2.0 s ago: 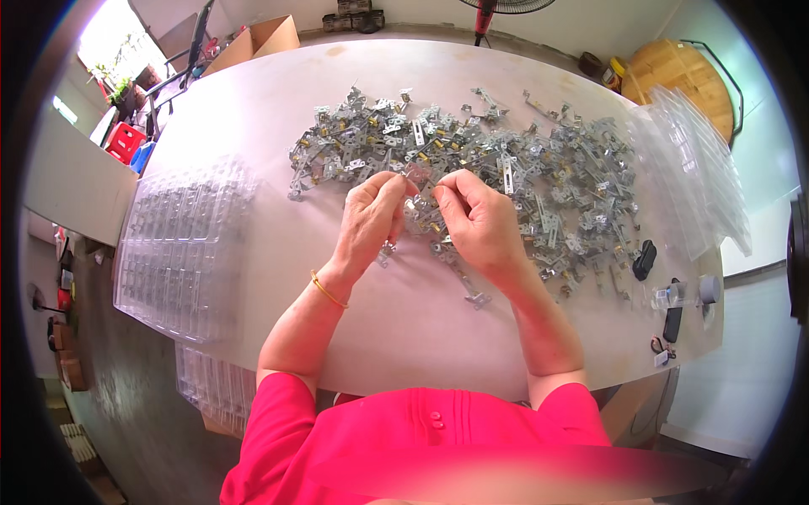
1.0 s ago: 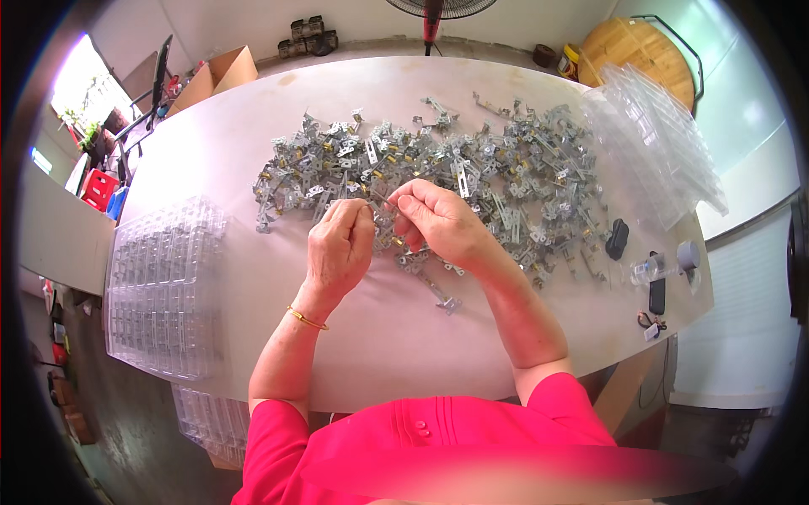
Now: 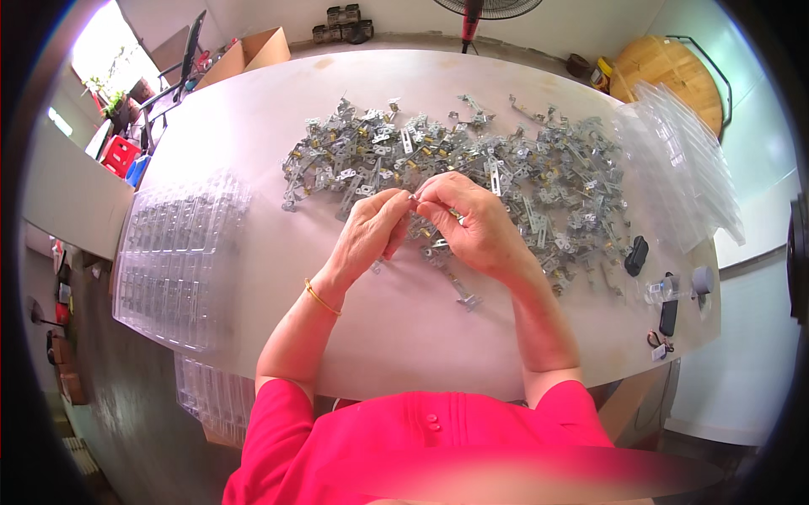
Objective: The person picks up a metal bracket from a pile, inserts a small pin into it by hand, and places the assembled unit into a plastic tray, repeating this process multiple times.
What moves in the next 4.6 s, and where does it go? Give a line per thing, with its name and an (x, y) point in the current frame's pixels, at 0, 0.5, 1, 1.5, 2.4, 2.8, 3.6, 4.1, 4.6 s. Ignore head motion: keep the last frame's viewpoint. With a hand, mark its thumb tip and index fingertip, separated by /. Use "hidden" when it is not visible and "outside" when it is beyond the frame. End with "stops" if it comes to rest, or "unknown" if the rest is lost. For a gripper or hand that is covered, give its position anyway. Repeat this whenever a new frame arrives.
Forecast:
slotted metal bracket: (413, 202) (412, 183) (394, 188) (407, 197) (398, 189) (396, 187) (425, 205) stops
small flat metal pin tool: (416, 201) (420, 193) (424, 185) (414, 195) (424, 187) (417, 186) (424, 193) (434, 179) (445, 164)
left hand: (403, 192)/(412, 216) (394, 190)/(409, 157) (382, 179)/(400, 195) (396, 191)/(400, 212) (387, 187)/(393, 208) (384, 186)/(391, 207) (425, 217)/(418, 216) (429, 215)/(417, 212) (422, 218)/(432, 204)
right hand: (426, 206)/(429, 200) (459, 162)/(452, 171) (430, 190)/(434, 194) (425, 195)/(432, 197) (434, 187)/(438, 190) (426, 195)/(432, 197) (436, 196)/(432, 198) (440, 189)/(437, 192) (452, 170)/(453, 171)

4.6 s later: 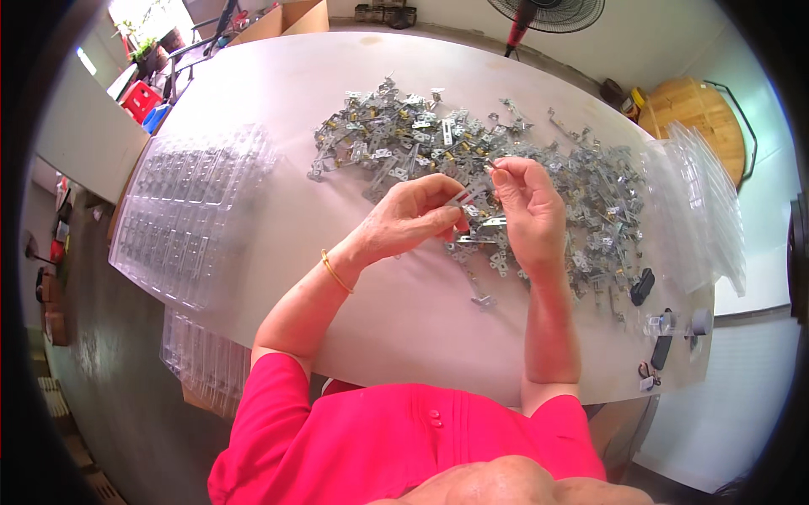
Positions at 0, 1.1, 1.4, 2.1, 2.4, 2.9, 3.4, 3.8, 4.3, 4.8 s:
slotted metal bracket: (465, 197) (454, 178) (468, 183) (394, 199) (218, 140) (220, 155) (236, 157) stops
small flat metal pin tool: (489, 163) (453, 188) (492, 161) (457, 190) (340, 297) (340, 328) stops
left hand: (458, 211)/(467, 199) (451, 199)/(443, 170) (457, 200)/(458, 178) (389, 205)/(382, 189) (224, 159)/(222, 157) (227, 163)/(222, 167) (231, 166)/(226, 166) (233, 168)/(225, 166) (235, 168)/(223, 170) (230, 164)/(218, 170)
right hand: (496, 170)/(495, 171) (470, 198)/(476, 199) (500, 177)/(500, 172) (468, 201)/(467, 195) (354, 301)/(356, 295) (352, 328)/(352, 323) stops

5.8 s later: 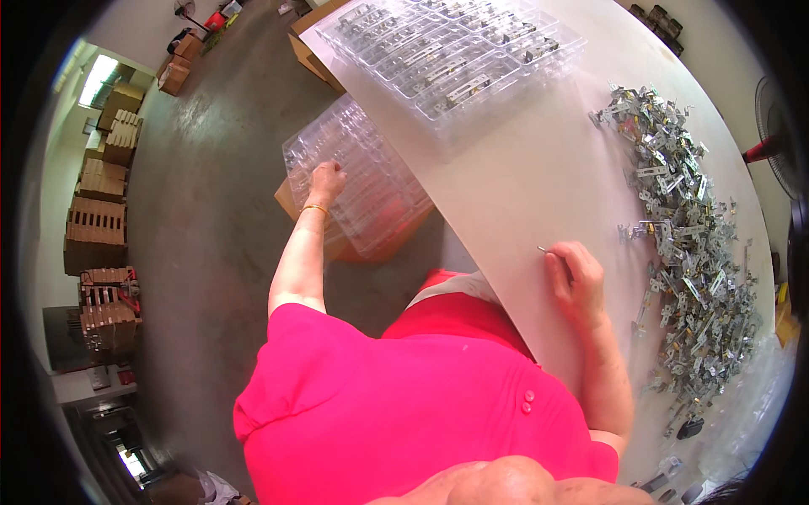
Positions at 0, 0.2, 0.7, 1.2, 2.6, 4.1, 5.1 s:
clear plastic tray: (358, 174) (357, 174) (350, 170) (310, 184) (433, 44) (435, 50) (438, 52)
left hand: (342, 173)/(338, 169) (346, 175)/(342, 168) (334, 171)/(335, 167) (282, 193)/(281, 191) (372, 15)/(371, 13) (381, 20)/(376, 21) (323, 55)/(345, 43)
right hand: (552, 254)/(555, 254) (553, 254)/(556, 254) (552, 254)/(556, 254) (552, 251)/(555, 251) (538, 260)/(542, 256) stops

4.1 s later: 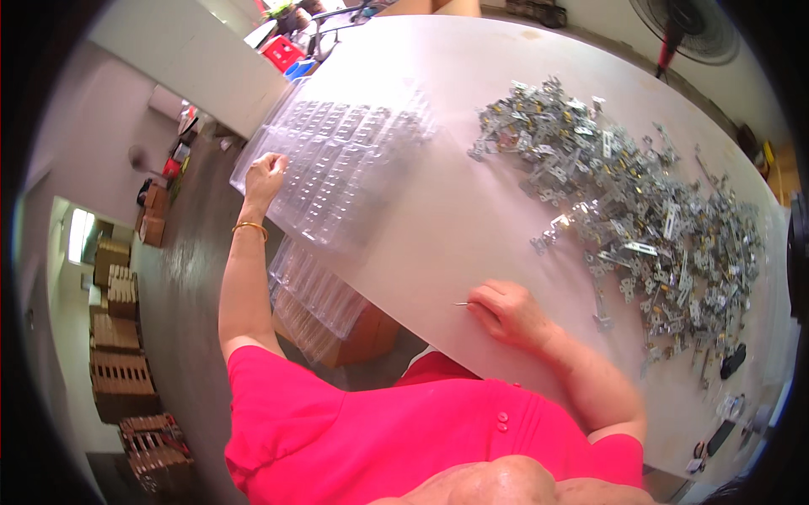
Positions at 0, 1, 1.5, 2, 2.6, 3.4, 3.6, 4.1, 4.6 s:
small flat metal pin tool: (463, 304) (471, 302) (468, 303) (466, 303) (461, 301) (472, 327) stops
clear plastic tray: (331, 164) (345, 159) (342, 161) (344, 153) (334, 150) (341, 142) stops
left hand: (282, 157)/(280, 158) (255, 201)/(269, 182) (260, 199)/(277, 177) (264, 195)/(281, 172) (257, 186)/(278, 168) (538, 231)/(535, 204) (551, 242)/(543, 214) (546, 229)/(535, 222) (552, 213)/(540, 208)
right hand: (474, 310)/(475, 305) (479, 305)/(481, 302) (476, 307)/(479, 302) (476, 307)/(478, 303) (472, 306)/(474, 302) (480, 334)/(483, 328) stops

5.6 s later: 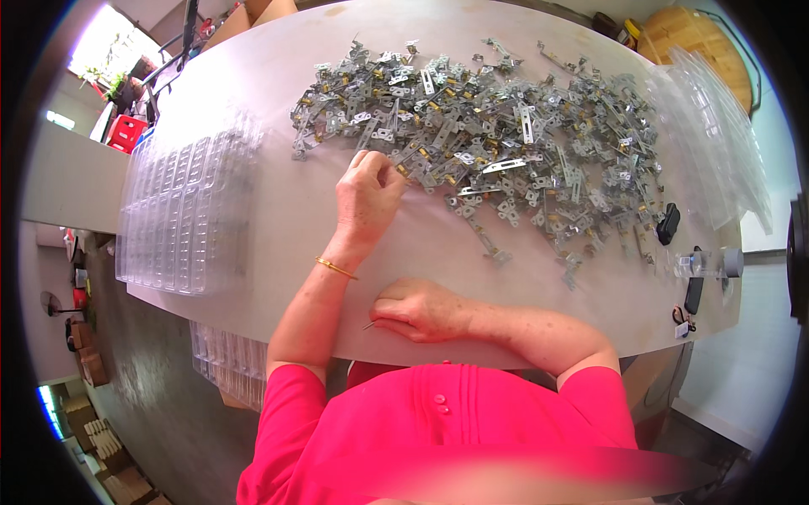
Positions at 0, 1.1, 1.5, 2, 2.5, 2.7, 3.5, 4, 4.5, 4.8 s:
small flat metal pin tool: (370, 326) (407, 172) (385, 109) (421, 104) (420, 110) (421, 104) (424, 105) (414, 113) stops
slotted metal bracket: (394, 170) (395, 179) (387, 156) (393, 123) (397, 122) (398, 124) (387, 118) (388, 116) (410, 135) (418, 148)
left hand: (389, 170)/(388, 168) (383, 175)/(398, 156) (376, 161)/(400, 138) (386, 109)/(400, 111) (393, 119)/(400, 118) (397, 125)/(401, 120) (377, 116)/(391, 118) (375, 116)/(388, 114) (400, 134)/(403, 128) (412, 148)/(406, 146)
right hand: (382, 324)/(382, 318) (413, 184)/(415, 178) (396, 119)/(402, 118) (435, 117)/(436, 113) (429, 123)/(433, 115) (427, 121)/(431, 113) (438, 111)/(441, 113) (428, 122)/(435, 125) (440, 122)/(430, 122) (437, 127)/(431, 138)

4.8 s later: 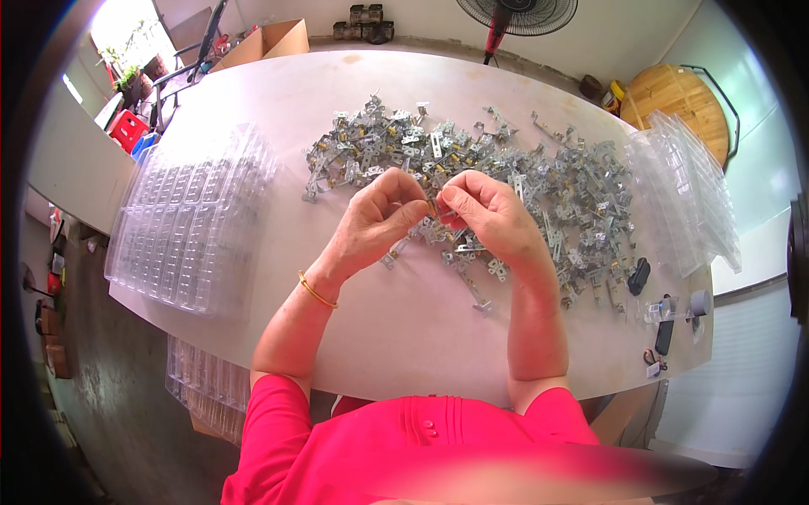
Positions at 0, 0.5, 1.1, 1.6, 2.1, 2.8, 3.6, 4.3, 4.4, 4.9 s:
small flat metal pin tool: (428, 180) (428, 187) (420, 187) (414, 186) (408, 196) (438, 168) (417, 196) (429, 179) (441, 170) (429, 182)
slotted metal bracket: (429, 207) (418, 194) (404, 175) (397, 187) (396, 191) (409, 199) (404, 198) (429, 207) stops
left hand: (424, 206)/(419, 204) (407, 182)/(408, 198) (390, 173)/(417, 162) (402, 185)/(412, 196) (394, 194)/(397, 184) (413, 198)/(410, 201) (398, 193)/(403, 190) (416, 216)/(419, 213) (412, 211)/(415, 207) (422, 210)/(425, 185)
right hand: (447, 190)/(439, 200) (436, 201)/(440, 198) (454, 169)/(448, 177) (421, 202)/(423, 204) (413, 206)/(422, 201) (439, 185)/(444, 185) (430, 196)/(434, 196) (437, 190)/(439, 182) (441, 185)/(445, 179) (441, 189)/(445, 188)

